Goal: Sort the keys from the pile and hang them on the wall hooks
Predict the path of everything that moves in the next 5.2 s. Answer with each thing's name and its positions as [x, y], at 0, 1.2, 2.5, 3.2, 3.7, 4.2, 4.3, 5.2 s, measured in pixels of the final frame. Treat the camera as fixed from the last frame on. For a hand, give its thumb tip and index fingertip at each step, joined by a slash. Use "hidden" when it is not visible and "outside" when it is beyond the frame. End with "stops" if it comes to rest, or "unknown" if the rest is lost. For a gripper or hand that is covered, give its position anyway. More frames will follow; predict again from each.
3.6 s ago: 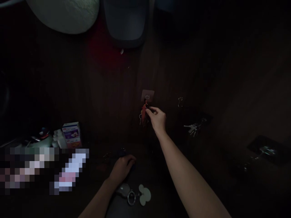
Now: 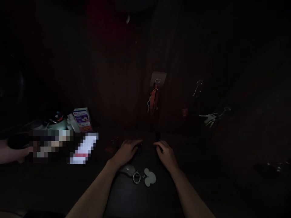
red key with metal clasp: [110, 147] [113, 141] [145, 145] [165, 142] [204, 117] [200, 111] [197, 112] [187, 115]
left hand: [137, 147]/[144, 141] [115, 134]/[115, 135] [143, 143]/[145, 140] [136, 142]/[140, 143] stops
right hand: [158, 146]/[153, 146] [153, 147]/[148, 147] [146, 145]/[147, 143] [170, 132]/[171, 131] [202, 104]/[205, 104] [198, 97]/[201, 97] [197, 97]/[199, 98] [187, 121]/[187, 120]

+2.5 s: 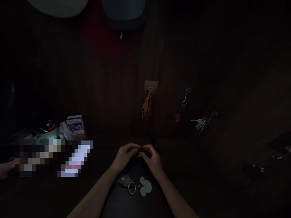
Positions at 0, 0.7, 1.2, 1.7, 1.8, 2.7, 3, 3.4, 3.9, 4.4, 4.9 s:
red key with metal clasp: [139, 152] [157, 148] [190, 124] [187, 118] [184, 118] [175, 122] stops
left hand: [137, 150]/[140, 146] [131, 149]/[135, 149] [131, 149]/[134, 150] [131, 148]/[134, 149] [131, 148]/[134, 149] [130, 148]/[133, 149] [129, 148]/[132, 147] [119, 142]/[122, 141] [127, 159]/[131, 157] [123, 149]/[125, 150] [119, 145]/[123, 143]
right hand: [140, 152]/[142, 150] [164, 138]/[165, 136] [191, 110]/[193, 110] [187, 103]/[190, 103] [186, 104]/[188, 104] [179, 126]/[179, 125] [168, 136]/[166, 135] [156, 145]/[155, 145] [155, 145]/[154, 145] [153, 148]/[150, 147] [148, 154]/[142, 153]

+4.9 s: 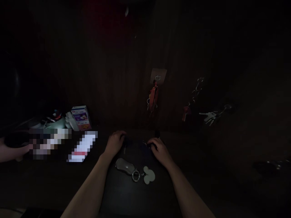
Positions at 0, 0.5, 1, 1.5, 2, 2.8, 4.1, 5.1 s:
key with blue fob: [133, 147] [141, 148] [142, 151] [143, 143] [144, 143] [147, 148] [153, 140] [208, 101]
left hand: [123, 136]/[127, 134] [139, 147]/[143, 143] [139, 141]/[141, 141] [141, 139]/[143, 138] [139, 142]/[142, 140] [139, 143]/[140, 143] [139, 140]/[140, 137] [140, 143]/[142, 141]
right hand: [152, 145]/[147, 144] [146, 147]/[143, 146] [146, 146]/[145, 146] [147, 142]/[146, 139] [148, 141]/[148, 141] [151, 141]/[148, 142] [154, 138]/[153, 140] [207, 96]/[209, 95]

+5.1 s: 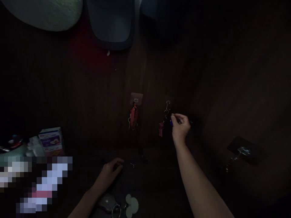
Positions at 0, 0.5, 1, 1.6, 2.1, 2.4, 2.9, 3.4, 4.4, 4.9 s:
key with blue fob: [172, 122] [168, 117] stops
key with blue fob and clasp: [130, 166] [130, 166] [130, 166] [130, 166] [130, 166] [130, 166] [130, 166] [125, 167] [135, 167] [155, 153]
left hand: [122, 165]/[124, 163] [122, 166]/[125, 165] [122, 166]/[125, 166] [122, 166]/[125, 167] [121, 167]/[125, 167] [121, 168]/[125, 167] [122, 168]/[125, 165] [124, 166]/[124, 167] [124, 166]/[129, 167] [121, 164]/[125, 164]
right hand: [173, 116]/[175, 115] [168, 112]/[170, 109] [165, 119]/[169, 117] [153, 145]/[154, 142] [141, 163]/[137, 162] [132, 165]/[133, 163] [131, 165]/[129, 166] [128, 169]/[125, 163] [137, 159]/[138, 158] [156, 146]/[156, 146]

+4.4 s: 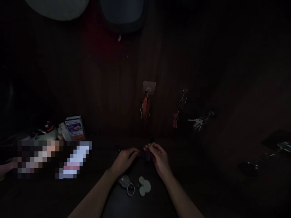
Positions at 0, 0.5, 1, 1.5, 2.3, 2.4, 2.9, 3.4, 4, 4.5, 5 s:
key with blue fob and clasp: [148, 154] [169, 143] [188, 121] [185, 110] [181, 112] [181, 111] [179, 113] stops
left hand: [138, 152]/[142, 154] [134, 150]/[138, 151] [132, 149]/[135, 149] [133, 149]/[136, 150] [133, 149]/[136, 150] [133, 150]/[136, 150] [132, 150]/[136, 150] [125, 142]/[127, 141] [114, 141]/[117, 140] [115, 150]/[122, 148] [121, 145]/[123, 146]
right hand: [150, 147]/[150, 146] [169, 136]/[170, 136] [188, 113]/[188, 114] [187, 101]/[186, 103] [178, 108]/[186, 107] [177, 111]/[186, 109] [174, 128]/[178, 123] [162, 146]/[162, 141] [153, 153]/[148, 152] stops

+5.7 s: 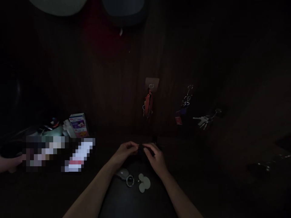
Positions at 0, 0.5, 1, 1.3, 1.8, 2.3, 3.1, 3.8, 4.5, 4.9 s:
keys with round blue fob: [140, 150] [146, 150] [147, 150] [146, 148] [145, 147] [146, 148] [148, 147] [175, 135] [187, 108] [186, 109]
left hand: [139, 147]/[139, 148] [142, 148]/[142, 150] [139, 145]/[144, 145] [140, 146]/[146, 150] [140, 147]/[142, 143] [141, 147]/[141, 145] [142, 149]/[143, 149] [131, 141]/[132, 140] [132, 142]/[133, 142] [133, 142]/[134, 143]
right hand: [146, 149]/[142, 146] [142, 151]/[141, 146] [150, 146]/[149, 142] [150, 145]/[150, 141] [150, 148]/[149, 142] [150, 147]/[150, 142] [154, 143]/[153, 142] [174, 128]/[177, 127] [191, 98]/[194, 98] [186, 99]/[190, 99]

